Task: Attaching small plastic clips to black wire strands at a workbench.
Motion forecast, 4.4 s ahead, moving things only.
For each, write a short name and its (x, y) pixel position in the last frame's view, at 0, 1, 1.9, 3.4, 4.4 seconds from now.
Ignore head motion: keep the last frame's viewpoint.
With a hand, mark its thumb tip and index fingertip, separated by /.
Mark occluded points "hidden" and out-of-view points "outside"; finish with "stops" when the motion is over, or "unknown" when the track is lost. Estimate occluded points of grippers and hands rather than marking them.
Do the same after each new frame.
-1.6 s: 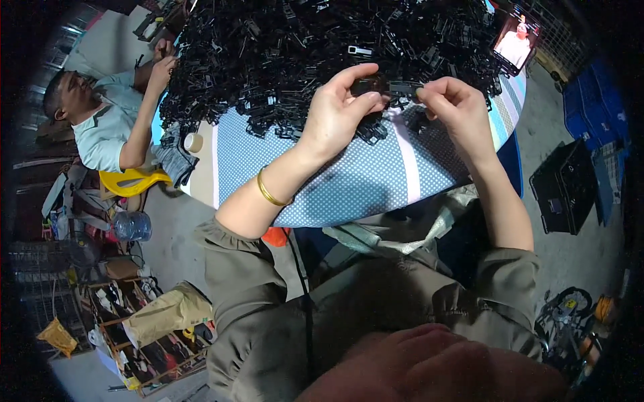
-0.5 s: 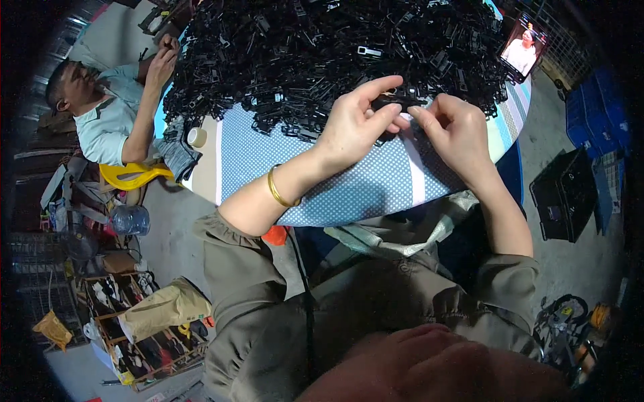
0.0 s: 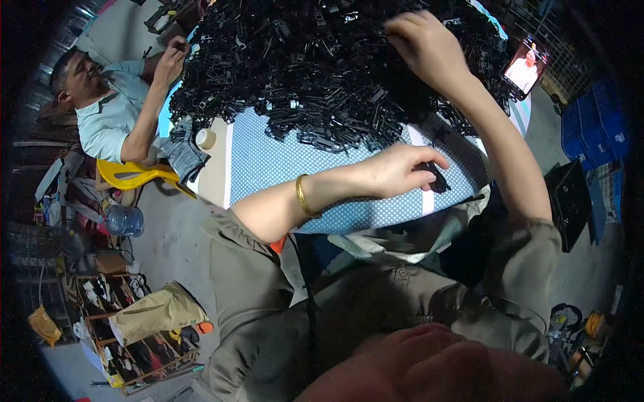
black plastic buckle clip: (435, 177) (409, 116) (424, 127) hidden hidden
left hand: (429, 176)/(441, 165) (394, 105)/(406, 99) (421, 132)/(423, 103) (411, 118)/(397, 102) (389, 88)/(391, 76)
right hand: (391, 34)/(388, 22) (428, 128)/(422, 105) (437, 140)/(430, 121) (446, 114)/(446, 100) (455, 111)/(459, 108)

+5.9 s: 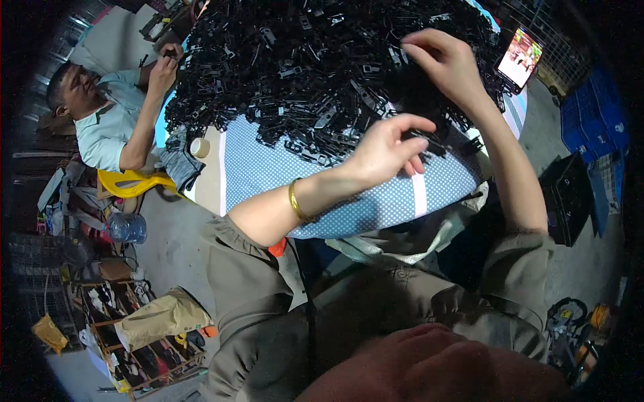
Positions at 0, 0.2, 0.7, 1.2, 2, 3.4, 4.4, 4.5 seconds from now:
black plastic buckle clip: (427, 144) (427, 151) (428, 147) (392, 109) (412, 111) (424, 206) hidden hidden
left hand: (422, 142)/(428, 130) (428, 153)/(433, 141) (429, 158)/(435, 149) (396, 111)/(403, 102) (394, 108)/(402, 96) (424, 155)/(431, 142) (364, 74)/(358, 61) (363, 71)/(354, 55)
right hand: (406, 47)/(406, 43) (358, 18)/(358, 9) (307, 16)/(309, 14) (411, 118)/(402, 104) (430, 111)/(427, 97) (437, 152)/(438, 140) (438, 131)/(436, 121) (438, 129)/(436, 119)

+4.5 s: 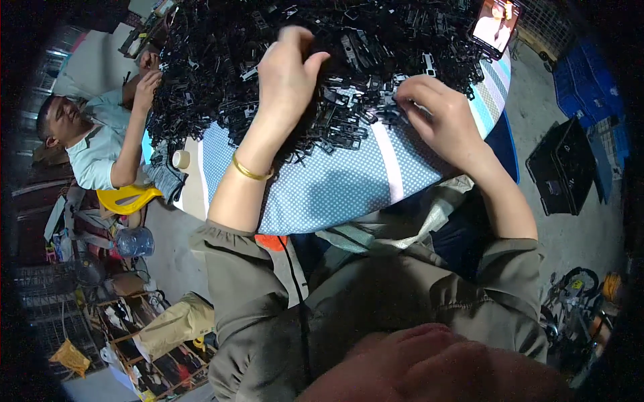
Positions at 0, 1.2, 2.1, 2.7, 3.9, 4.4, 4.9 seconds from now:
black plastic buckle clip: hidden (369, 95) (396, 125) (393, 124) (379, 96) (375, 103) (374, 102)
left hand: (323, 58)/(310, 44) (366, 90)/(377, 78) (399, 126)/(407, 118) (401, 129)/(408, 119) (362, 97)/(372, 83) (376, 108)/(375, 87) (373, 105)/(368, 82)
right hand: (409, 107)/(405, 96) (392, 104)/(383, 91) outside (292, 36)/(282, 29) (404, 109)/(388, 81) (398, 116)/(384, 94) (397, 115)/(382, 88)

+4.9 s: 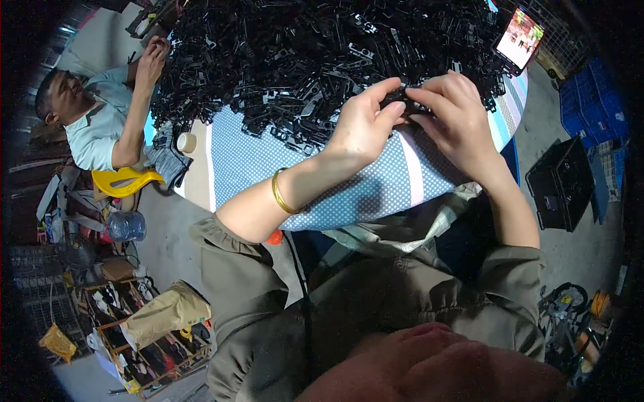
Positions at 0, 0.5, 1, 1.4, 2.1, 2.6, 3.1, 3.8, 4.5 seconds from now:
black plastic buckle clip: (401, 103) (401, 103) (434, 113) (426, 155) hidden hidden hidden hidden hidden
black plastic buckle clip: hidden hidden hidden hidden (393, 81) (394, 111) (408, 100) (405, 101) (403, 114)
flat black slotted clip insert: hidden hidden hidden hidden (428, 90) (412, 106) hidden hidden hidden
left hand: (400, 106)/(394, 82) (406, 110)/(397, 81) (413, 105)/(417, 63) (306, 50)/(316, 34) (374, 79)/(387, 65) (404, 110)/(413, 89) (397, 102)/(403, 86) (400, 104)/(404, 84) (415, 112)/(419, 104)
right hand: (424, 118)/(415, 90) (421, 119)/(415, 88) (446, 131)/(439, 108) (439, 160)/(440, 147) (440, 102)/(432, 81) (425, 115)/(418, 97) (427, 110)/(426, 91) (420, 112)/(418, 95) (374, 43)/(373, 30)

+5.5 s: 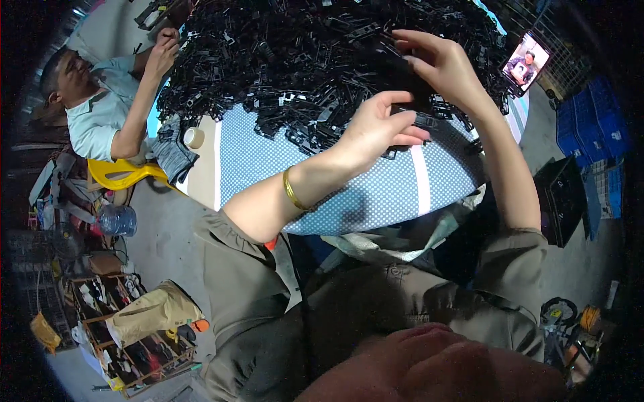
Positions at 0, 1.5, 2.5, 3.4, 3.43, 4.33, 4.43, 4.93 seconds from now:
black plastic buckle clip: hidden hidden hidden (417, 139) (417, 143) (406, 104) (402, 101) (424, 118)
flat black slotted clip insert: hidden hidden hidden (442, 117) (438, 118) (445, 142) (442, 123) (437, 123)
left hand: (413, 113)/(409, 99) (420, 118)/(418, 98) (377, 81)/(385, 68) (416, 123)/(420, 121) (419, 123)/(421, 123) (397, 89)/(397, 89) (391, 80)/(392, 79) (415, 115)/(421, 106)
right hand: (409, 58)/(395, 35) (431, 138)/(429, 108) (484, 148)/(481, 136) (456, 128)/(452, 109) (454, 129)/(451, 109) (456, 147)/(458, 144) (453, 136)/(456, 135) (445, 131)/(448, 132)

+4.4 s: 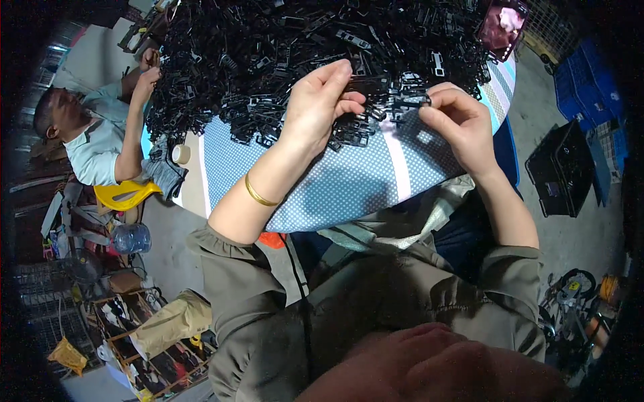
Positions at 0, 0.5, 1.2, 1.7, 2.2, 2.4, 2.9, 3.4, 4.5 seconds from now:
black plastic buckle clip: (366, 86) (392, 100) (387, 102) (411, 129) (370, 89) (383, 97) (385, 103) (379, 102) hidden
left hand: (348, 68)/(354, 66) (378, 98)/(387, 87) (388, 106)/(389, 87) (400, 123)/(406, 113) (355, 82)/(373, 76) (366, 89)/(381, 80) (375, 101)/(377, 83) (386, 107)/(380, 80) (342, 45)/(351, 35)
right hand: (424, 114)/(427, 113) (417, 110)/(421, 111) (412, 101)/(434, 106) (307, 26)/(308, 20) (388, 77)/(379, 66) (407, 95)/(399, 84) (406, 111)/(398, 96) (403, 110)/(394, 92) (423, 100)/(408, 83)

